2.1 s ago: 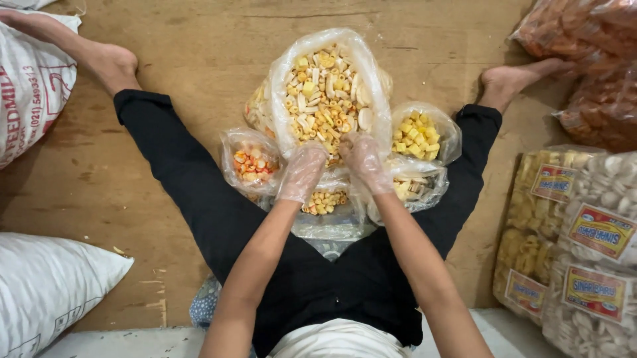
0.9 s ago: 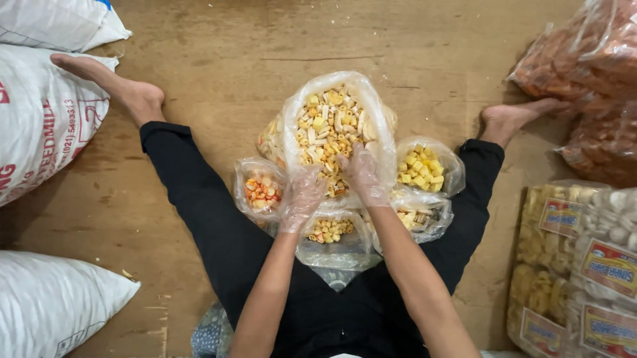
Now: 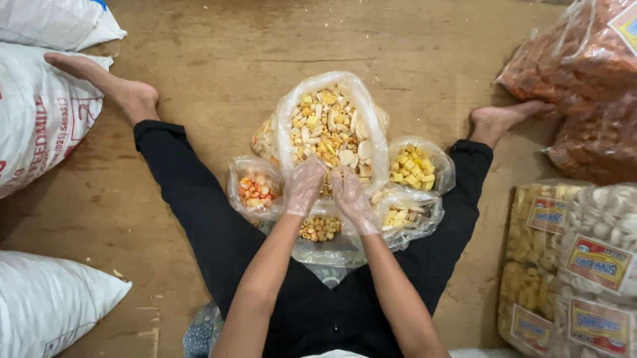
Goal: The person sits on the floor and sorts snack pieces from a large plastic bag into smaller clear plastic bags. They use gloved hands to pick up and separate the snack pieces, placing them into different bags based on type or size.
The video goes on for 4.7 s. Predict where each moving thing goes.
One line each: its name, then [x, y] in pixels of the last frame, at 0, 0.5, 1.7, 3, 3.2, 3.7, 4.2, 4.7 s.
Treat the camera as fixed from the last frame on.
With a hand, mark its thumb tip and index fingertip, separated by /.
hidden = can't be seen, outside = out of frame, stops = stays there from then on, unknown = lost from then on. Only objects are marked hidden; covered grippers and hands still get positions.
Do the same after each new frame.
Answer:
left hand: [316, 169]/[316, 171] [315, 203]/[317, 206] [321, 227]/[321, 230] [320, 232]/[318, 230] [326, 236]/[324, 234] [319, 234]/[317, 237] [316, 234]/[316, 239] [314, 238]/[316, 241]
right hand: [329, 179]/[330, 180] [327, 232]/[325, 230] [339, 223]/[341, 219] [318, 237]/[318, 234] [317, 239]/[318, 235] [321, 237]/[318, 236] [319, 242]/[316, 241] [319, 240]/[318, 233]

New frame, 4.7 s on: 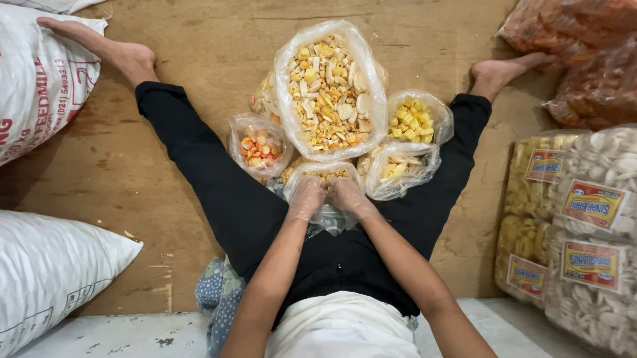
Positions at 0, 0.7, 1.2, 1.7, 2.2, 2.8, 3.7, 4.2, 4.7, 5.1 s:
right hand: [324, 195]/[323, 190] [327, 195]/[330, 199] [328, 195]/[329, 198] [327, 193]/[326, 194] [325, 192]/[329, 196] [327, 194]/[332, 198] [329, 192]/[330, 191] [328, 193]/[334, 198] stops

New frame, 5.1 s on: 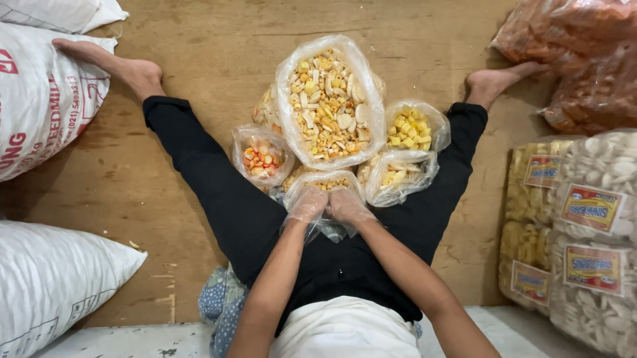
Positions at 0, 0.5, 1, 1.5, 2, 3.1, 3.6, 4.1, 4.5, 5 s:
bunch of round white crackers: [345, 121] [345, 121] [345, 121] [345, 121] [345, 121] hidden hidden hidden [353, 112] [337, 145]
left hand: [324, 196]/[322, 200] [325, 190]/[320, 194] [326, 190]/[321, 194] [323, 189]/[318, 194] [329, 194]/[327, 200] [331, 191]/[328, 199] [333, 190]/[328, 197] [334, 191]/[333, 196] [336, 190]/[338, 187] [327, 168]/[323, 163]
right hand: [321, 200]/[334, 209] [327, 201]/[333, 206] [327, 196]/[331, 202] [327, 199]/[329, 201] [334, 153]/[336, 141] [338, 137]/[346, 136] [347, 137]/[351, 124] [343, 131]/[348, 116] [340, 128]/[349, 107] [327, 161]/[334, 144]

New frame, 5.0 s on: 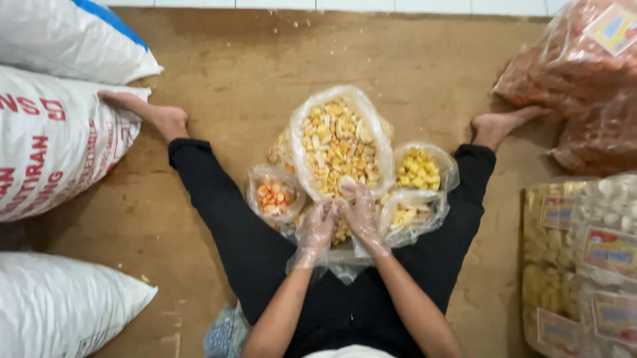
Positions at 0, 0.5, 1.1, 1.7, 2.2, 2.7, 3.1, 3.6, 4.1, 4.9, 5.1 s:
bunch of round white crackers: [347, 186] [347, 196] [414, 209] [382, 210] [350, 221] [354, 220] [415, 207] [410, 207] hidden hidden hidden
left hand: [338, 208]/[334, 202] [326, 206]/[325, 199] [322, 209]/[319, 196] [343, 218]/[340, 210] [353, 225]/[354, 224] [349, 226]/[350, 218] [344, 215]/[345, 220] [345, 217]/[345, 221] [338, 217]/[340, 217] [331, 212]/[333, 207] [333, 212]/[335, 208]
right hand: [338, 201]/[344, 185] [360, 197]/[356, 186] [409, 212]/[416, 202] [373, 217]/[377, 205] [351, 223]/[350, 226] [356, 223]/[358, 214] [418, 212]/[415, 222] [404, 212]/[410, 220] [404, 205]/[407, 206] [353, 135]/[363, 124] [354, 135]/[358, 127]

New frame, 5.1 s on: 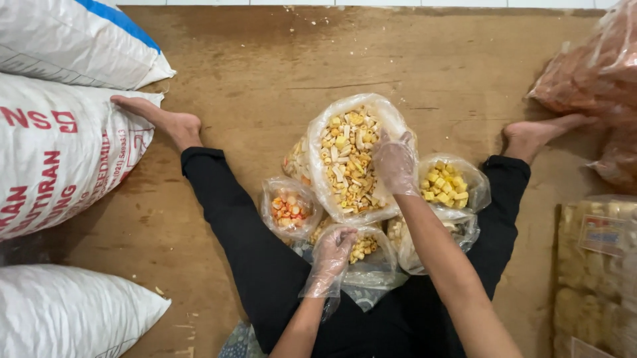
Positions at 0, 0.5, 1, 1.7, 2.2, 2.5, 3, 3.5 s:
bunch of oval white crackers: hidden hidden [375, 193] [355, 252] [358, 242] [357, 245] [355, 243] [356, 239]
right hand: [376, 149]/[380, 139] [380, 152]/[387, 144] [368, 204]/[371, 185] [358, 255]/[354, 245] [354, 252]/[355, 233] [350, 255]/[353, 233] [346, 257]/[358, 223] [364, 237]/[355, 229]

